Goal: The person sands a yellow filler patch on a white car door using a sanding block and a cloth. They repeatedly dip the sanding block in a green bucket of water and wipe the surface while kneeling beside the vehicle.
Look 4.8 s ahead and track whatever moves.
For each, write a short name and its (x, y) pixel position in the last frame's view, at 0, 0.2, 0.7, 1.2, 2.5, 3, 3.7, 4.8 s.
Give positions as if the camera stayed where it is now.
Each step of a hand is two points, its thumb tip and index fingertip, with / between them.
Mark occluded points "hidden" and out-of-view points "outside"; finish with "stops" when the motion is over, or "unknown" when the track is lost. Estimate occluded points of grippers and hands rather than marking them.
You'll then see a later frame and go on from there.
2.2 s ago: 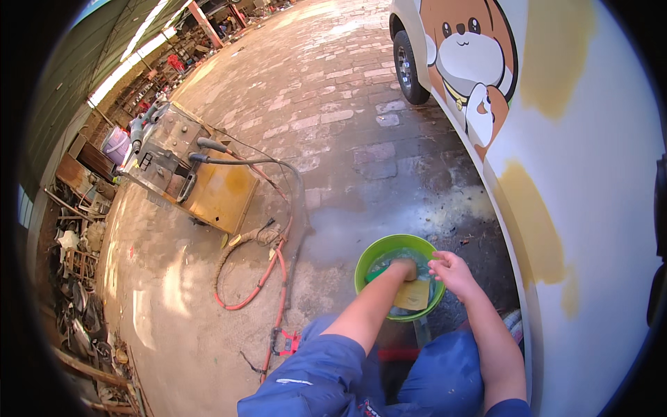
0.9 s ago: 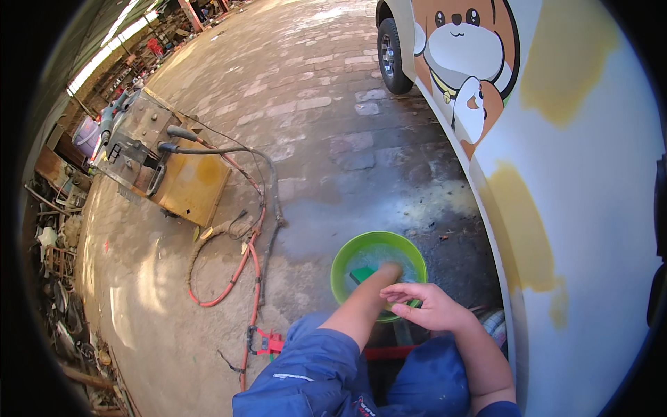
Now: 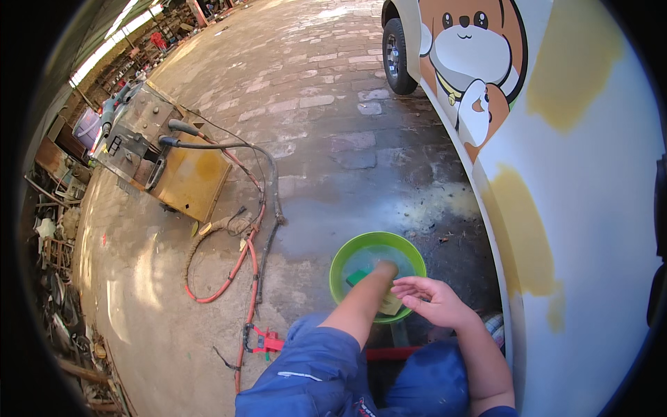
black sandpaper-wrapped sanding block: hidden hidden hidden (391, 253) (414, 255) (424, 252) (515, 288) (520, 218)
right hand: (402, 301)/(393, 284) (404, 299)/(396, 283) (424, 259)/(419, 250) (414, 250)/(423, 245) (411, 247)/(408, 235) (416, 260)/(422, 237) (510, 307)/(511, 274) (521, 234)/(514, 204)

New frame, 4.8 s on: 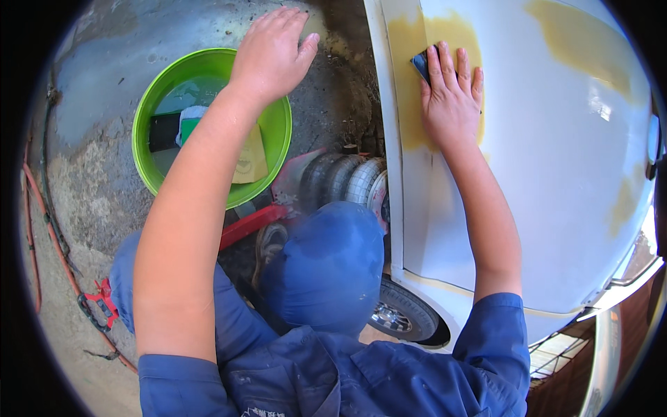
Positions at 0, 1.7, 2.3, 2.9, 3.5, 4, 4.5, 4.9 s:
black sandpaper-wrapped sanding block: (432, 69) (435, 118) (435, 116) (432, 95) (429, 38) (432, 60) (439, 134) (437, 116)
yellow sandpaper sheet: (249, 156) (245, 141) (254, 107) (243, 100) (237, 103) stops
left hand: (303, 33)/(295, 15) (258, 144)/(214, 127) (254, 94)/(249, 87) (241, 78)/(243, 77) (239, 84)/(241, 85) (238, 83)/(241, 87) (240, 82)/(242, 86) (232, 80)/(234, 84)
right hand: (426, 85)/(432, 53) (428, 133)/(436, 100) (429, 131)/(436, 98) (427, 111)/(432, 80) (425, 56)/(431, 26) (425, 77)/(431, 46) (432, 145)/(439, 114) (430, 130)/(435, 99)

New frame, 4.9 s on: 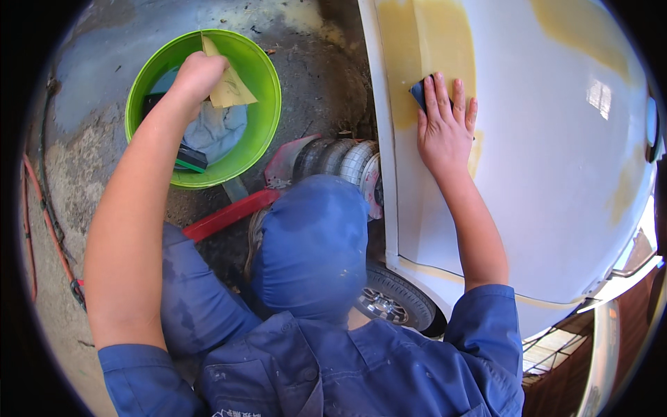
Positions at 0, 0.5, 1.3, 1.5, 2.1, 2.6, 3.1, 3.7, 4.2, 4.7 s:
black sandpaper-wrapped sanding block: (429, 96) (428, 95) (424, 138) (409, 162) (418, 157) (435, 101) (442, 114) (442, 124) (445, 150) (443, 119)
yellow sandpaper sheet: (227, 78) (236, 87) (235, 85) (238, 87) (231, 84) (246, 92) (240, 79) (238, 71) (249, 67) (245, 65)
left hand: (225, 62)/(227, 67) (227, 62)/(228, 68) (228, 60)/(228, 66) (231, 60)/(229, 63) (226, 58)/(229, 63) (234, 63)/(234, 67) (238, 60)/(239, 64) (237, 61)/(239, 63) (244, 59)/(244, 63) (244, 53)/(245, 59)
right hand: (422, 111)/(427, 79) (420, 111)/(427, 79) (417, 155)/(425, 125) (405, 171)/(406, 140) (415, 173)/(416, 141) (428, 119)/(438, 89) (432, 126)/(444, 97) (433, 132)/(442, 101) (436, 153)/(444, 121) (434, 124)/(443, 92)

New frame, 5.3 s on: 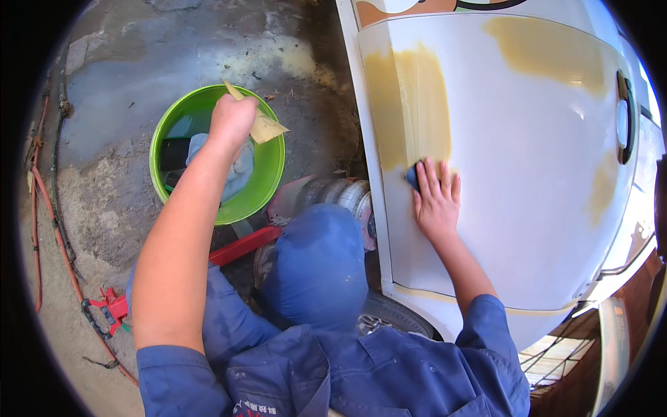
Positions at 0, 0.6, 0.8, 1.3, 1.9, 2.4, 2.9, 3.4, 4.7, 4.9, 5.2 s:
black sandpaper-wrapped sanding block: (423, 178) (428, 176) (425, 117) (431, 176) (397, 145) (411, 230) (404, 237) (414, 262) (438, 272) (450, 266) (491, 250)
yellow sandpaper sheet: (261, 121) (259, 124) (252, 137) (228, 123) (204, 175) (197, 168) stops
left hand: (251, 101)/(250, 106) (253, 103)/(250, 106) (252, 119)/(248, 119) (232, 110)/(232, 106) (202, 155)/(199, 145) (200, 123)/(201, 125) (444, 65)/(441, 74) (439, 179)/(438, 132) (435, 197)/(429, 154) (430, 227)/(425, 185) (393, 232)/(383, 206)
right hand: (415, 180)/(419, 150) (420, 180)/(424, 151) (420, 132)/(423, 103) (423, 181)/(428, 153) (392, 160)/(408, 126) (409, 241)/(406, 207) (411, 252)/(385, 217) (416, 269)/(387, 244) (442, 287)/(437, 249) (469, 281)/(444, 242) (510, 251)/(476, 221)

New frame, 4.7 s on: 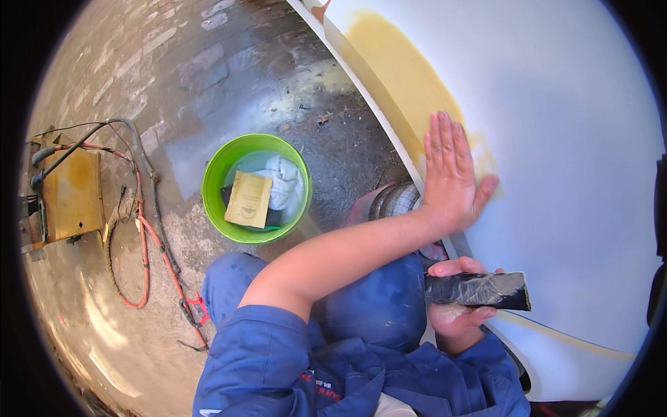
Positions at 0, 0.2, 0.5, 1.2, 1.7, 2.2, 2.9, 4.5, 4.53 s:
black sandpaper-wrapped sanding block: (478, 291) (480, 284) (505, 267) outside (278, 201) hidden hidden (214, 80) (224, 85)
left hand: (492, 178)/(453, 121) (502, 221)/(473, 164) (446, 233)/(433, 202) (124, 91)/(137, 107) (55, 184)/(58, 186) unknown
right hand: (482, 314)/(479, 255) (509, 312)/(475, 246) (537, 272)/(483, 208) unknown

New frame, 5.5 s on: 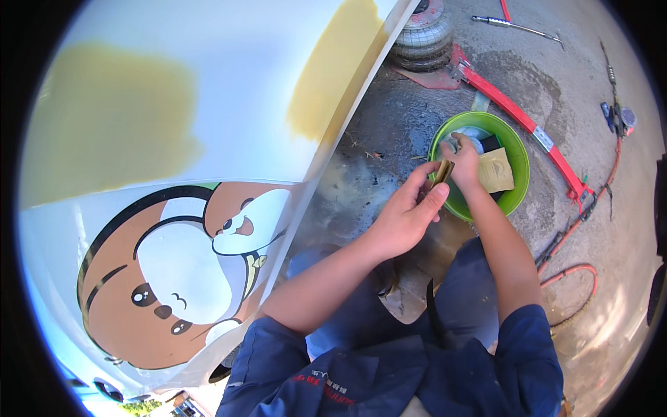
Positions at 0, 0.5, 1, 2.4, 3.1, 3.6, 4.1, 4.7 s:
black sandpaper-wrapped sanding block: (442, 175) (337, 134) (475, 141) (329, 31) (291, 85) (296, 48) (329, 16) (323, 38)
left hand: (443, 186)/(439, 168) (343, 160)/(358, 114) (476, 149)/(467, 131) (353, 52)/(367, 21) (320, 94)/(327, 58) (322, 63)/(330, 28) (350, 32)/outside (353, 45)/(352, 8)
right hand: (440, 143)/(453, 132) (452, 173)/(457, 160) (481, 188)/(488, 173) (459, 178)/(462, 166) (459, 180)/(463, 173) (467, 191)/(470, 186) (470, 189)/(472, 185) (474, 189)/(475, 186)

